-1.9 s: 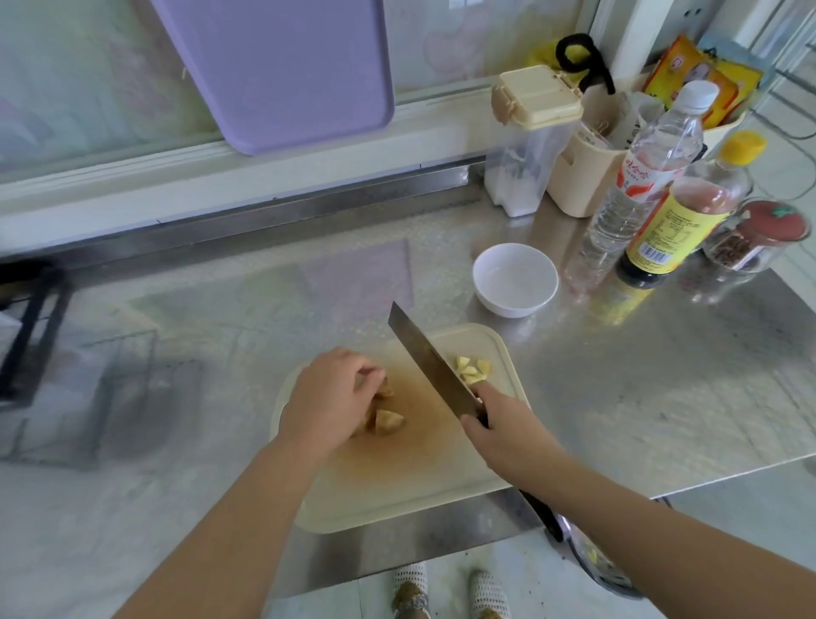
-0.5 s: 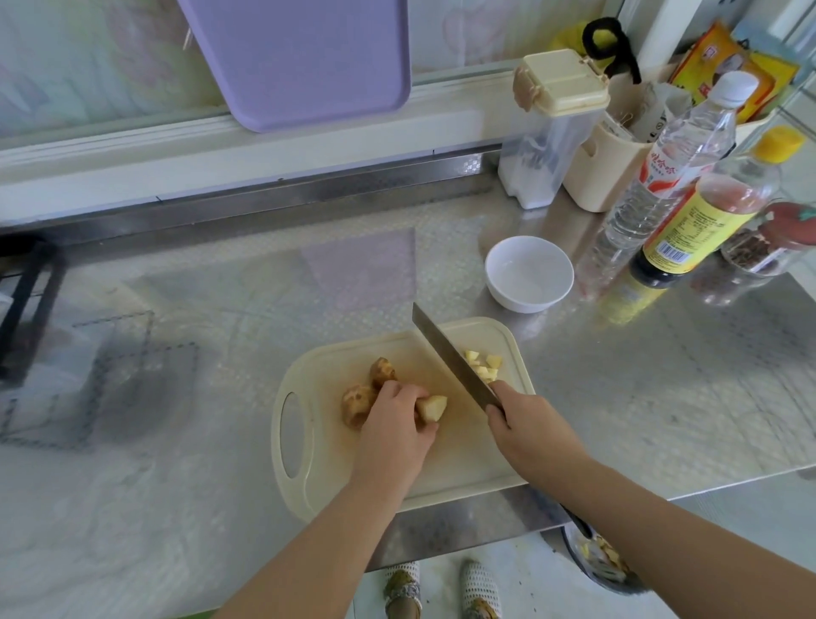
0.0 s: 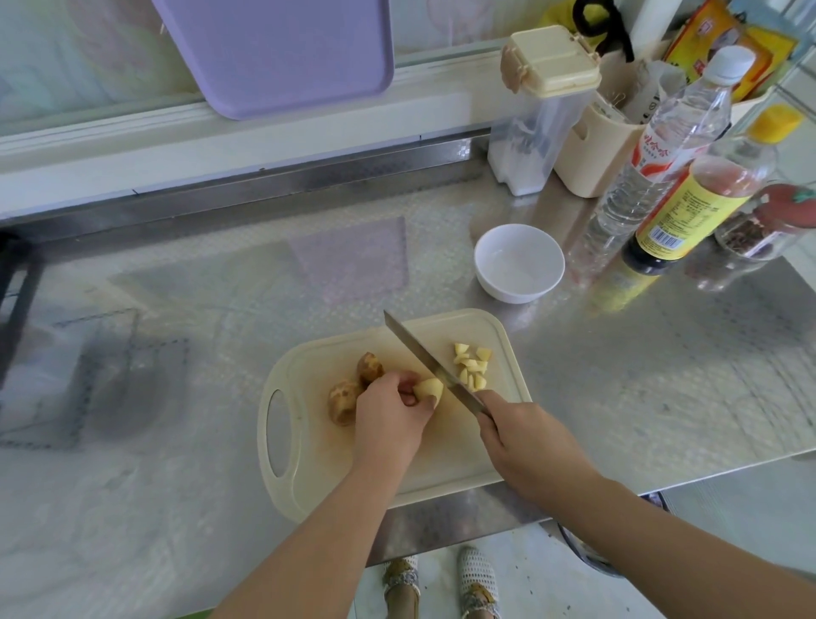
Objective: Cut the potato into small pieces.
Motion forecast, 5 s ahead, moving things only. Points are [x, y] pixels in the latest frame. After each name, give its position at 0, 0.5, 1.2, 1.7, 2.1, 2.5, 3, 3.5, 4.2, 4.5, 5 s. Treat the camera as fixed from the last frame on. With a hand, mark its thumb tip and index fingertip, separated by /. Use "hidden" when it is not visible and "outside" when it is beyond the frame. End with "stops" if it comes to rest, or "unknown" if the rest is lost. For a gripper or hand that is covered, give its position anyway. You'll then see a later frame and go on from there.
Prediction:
cut potato wedge: [428, 389] [427, 388] [427, 396] [431, 400] [428, 402] [428, 402] [432, 402] [432, 406] [432, 401] [431, 400] [431, 410]
left hand: [433, 398]/[422, 380] [435, 395]/[422, 386] [434, 404]/[424, 380] [438, 409]/[422, 405] [438, 410]/[423, 411] [439, 410]/[426, 411] [434, 411]/[429, 403] [434, 410]/[430, 402] [439, 406]/[431, 392] [438, 406]/[427, 396] [427, 424]/[417, 406]
right hand: [478, 412]/[474, 414] [475, 415]/[473, 417] [480, 408]/[480, 420] [476, 425]/[476, 433] [470, 427]/[468, 432] [462, 413]/[464, 426] [477, 418]/[482, 437] [470, 418]/[472, 437] [462, 412]/[461, 421] [483, 431]/[477, 429] [482, 420]/[487, 439]

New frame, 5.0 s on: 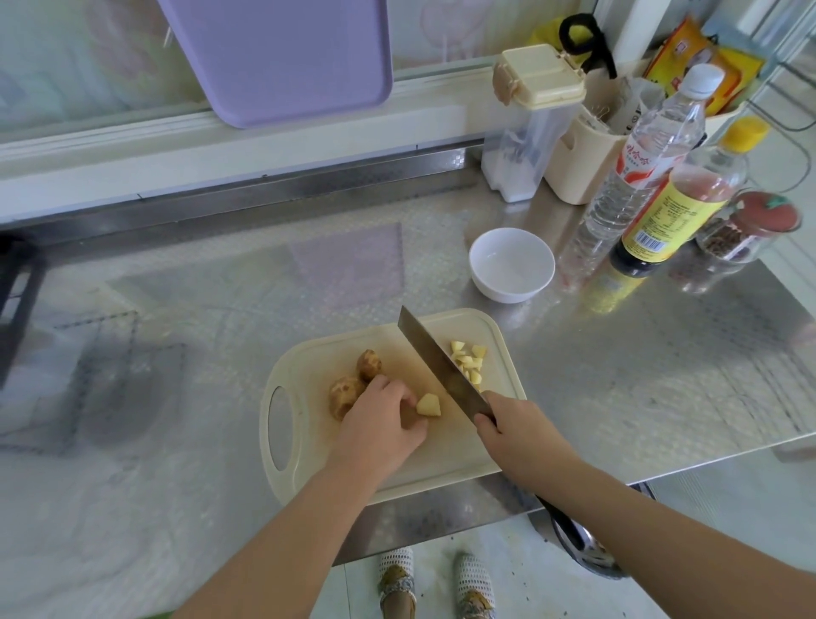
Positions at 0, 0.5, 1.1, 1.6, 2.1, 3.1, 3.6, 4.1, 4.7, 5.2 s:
kitchen knife with black handle: [460, 387] [452, 391] [442, 399] [446, 382] [467, 374] [453, 392] [466, 384] [453, 388] [439, 389] [429, 380]
cut potato wedge: [428, 405] [430, 408] [431, 412] [430, 410] [430, 409] [428, 407] [428, 402] [428, 391] stops
left hand: [425, 419]/[415, 402] [436, 412]/[422, 408] [437, 413]/[427, 416] [436, 411]/[429, 415] [447, 362]/[467, 354] [435, 419]/[417, 401] [437, 406]/[428, 395] [427, 391]/[421, 393] stops
right hand: [478, 414]/[483, 432] [472, 421]/[474, 438] [464, 426]/[464, 439] [461, 410]/[462, 419] [490, 400]/[491, 381] [473, 418]/[472, 427] [483, 411]/[488, 427] [468, 418]/[473, 439] [458, 418]/[457, 432] [447, 404]/[445, 418]

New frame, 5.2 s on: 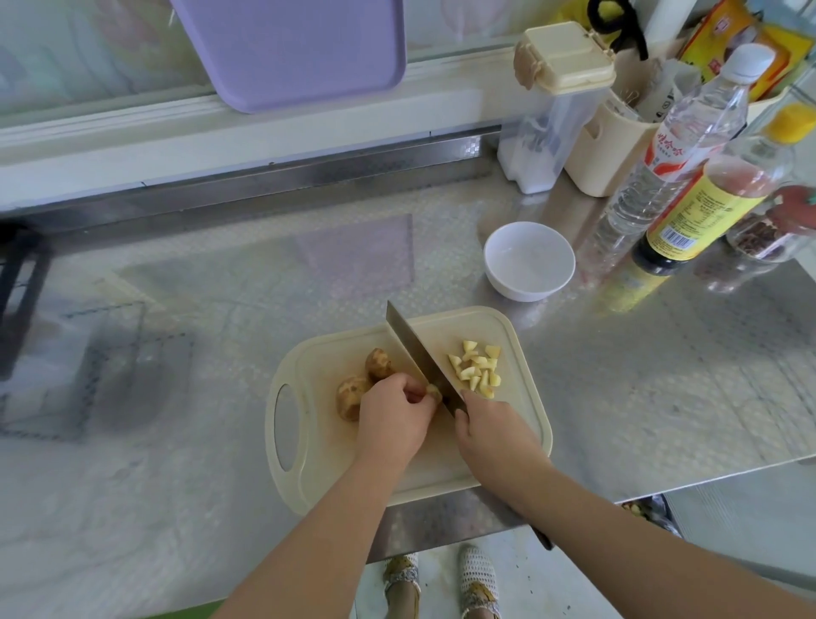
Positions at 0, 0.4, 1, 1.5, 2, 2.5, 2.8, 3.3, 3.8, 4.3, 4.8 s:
kitchen knife with black handle: [440, 380] [469, 383] [461, 386] [470, 384] [464, 390] [461, 397] [460, 394] [464, 387] [456, 399] [452, 404] [437, 391]
cut potato wedge: [432, 392] [440, 389] [440, 392] [444, 393] [443, 399] [443, 402] [442, 404] [436, 408] stops
left hand: [435, 391]/[428, 395] [434, 386]/[437, 377] [440, 398]/[438, 394] [446, 403]/[443, 392] [440, 400]/[435, 387] [443, 405]/[439, 397] [441, 407]/[438, 401] [439, 422]/[435, 407] [443, 421]/[433, 416] [438, 425]/[430, 420] [438, 425]/[431, 415]
right hand: [458, 406]/[455, 420] [487, 413]/[490, 431] [479, 417]/[481, 436] [491, 416]/[498, 439] [487, 423]/[487, 443] [484, 424]/[488, 448] [482, 423]/[487, 444] [486, 415]/[489, 434] [481, 430]/[486, 452] [475, 434]/[477, 453] [458, 418]/[462, 435]

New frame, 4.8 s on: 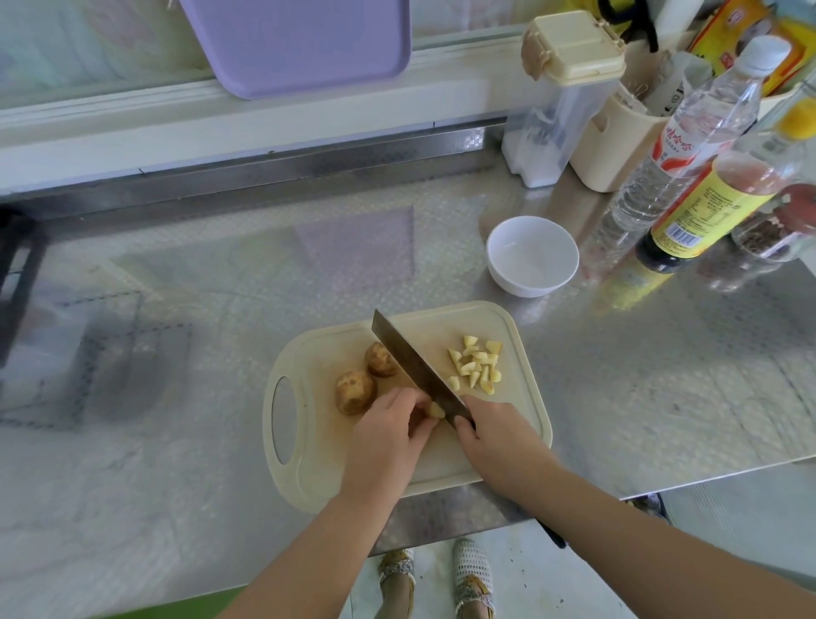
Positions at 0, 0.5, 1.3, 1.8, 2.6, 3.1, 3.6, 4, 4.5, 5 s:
kitchen knife with black handle: [436, 387] [457, 387] [445, 394] [458, 386] [442, 394] [462, 375] [473, 362] [489, 386] [473, 371] [435, 384]
cut potato wedge: [435, 410] [437, 412] [441, 410] [444, 409] [441, 408] [446, 394] [452, 388] [452, 388] [452, 388] hidden
left hand: [436, 421]/[430, 411] [439, 422]/[430, 412] [441, 417]/[434, 414] [451, 422]/[437, 415] [442, 416]/[434, 416] [447, 401]/[444, 396] [394, 344]/[410, 331] [471, 380]/[488, 370] [424, 315]/[453, 294] [390, 384]/[378, 339]
right hand: [457, 414]/[461, 431] [480, 417]/[483, 440] [468, 425]/[470, 443] [481, 422]/[487, 444] [467, 427]/[462, 434] [482, 406]/[482, 422] [505, 396]/[512, 378] [506, 401]/[507, 382] [501, 397]/[501, 378] [447, 417]/[442, 412]

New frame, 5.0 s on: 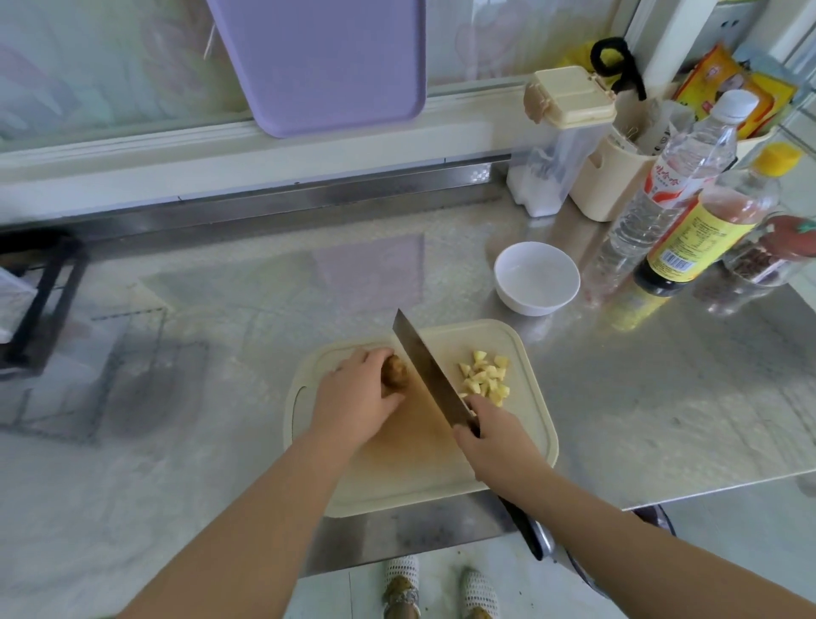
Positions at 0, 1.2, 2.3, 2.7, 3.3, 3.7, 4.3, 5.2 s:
kitchen knife with black handle: [446, 394] [468, 386] [438, 407] [432, 402] [427, 394] [437, 395] [490, 357] [453, 382]
small brown potato: [394, 371] [421, 409] [413, 406] [413, 403] [418, 404] [378, 429] [428, 390] [424, 385]
left hand: [404, 395]/[392, 352] [425, 407]/[423, 388] [426, 411]/[415, 402] [425, 408]/[414, 401] [433, 418]/[413, 397] [395, 437]/[377, 416] [424, 381]/[432, 378] [429, 389]/[415, 379]
right hand: [458, 426]/[453, 421] [478, 416]/[475, 412] [456, 439]/[457, 448] [463, 450]/[454, 441] [451, 429]/[447, 437] [457, 424]/[462, 442] [505, 394]/[500, 409] [474, 413]/[468, 409]

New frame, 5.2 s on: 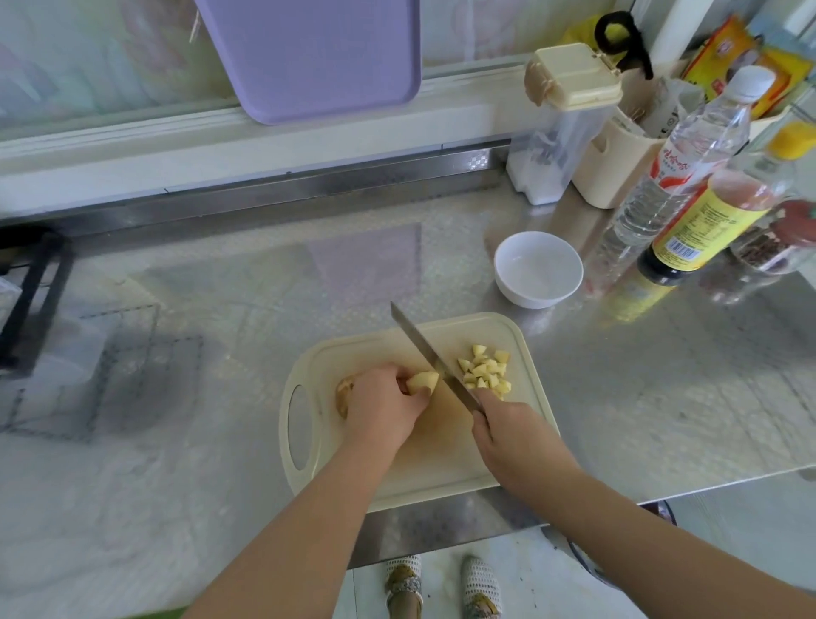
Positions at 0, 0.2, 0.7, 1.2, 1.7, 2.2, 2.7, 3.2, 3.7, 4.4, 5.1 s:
kitchen knife with black handle: [451, 379] [445, 384] [433, 381] [460, 373] [453, 395] [446, 399] [445, 382] [450, 392] [439, 389] [457, 377] [437, 386]
small brown potato: [422, 382] [421, 383] [418, 383] [420, 388] [426, 396] stops
left hand: [427, 385]/[413, 376] [429, 384]/[412, 378] [428, 386]/[412, 374] [431, 394]/[413, 362] [431, 400]/[412, 396] [430, 402]/[408, 405] [429, 407]/[414, 407] [425, 401]/[421, 392] [424, 400]/[420, 391] [430, 414]/[421, 392] [423, 404]/[419, 398]
right hand: [474, 410]/[468, 406] [472, 418]/[460, 409] [473, 421]/[461, 415] [478, 407]/[475, 418] [477, 427]/[474, 440] [468, 430]/[468, 445] [466, 411]/[466, 427] [473, 422]/[476, 440] [462, 418]/[463, 436] [479, 406]/[481, 425] [462, 413]/[463, 430]

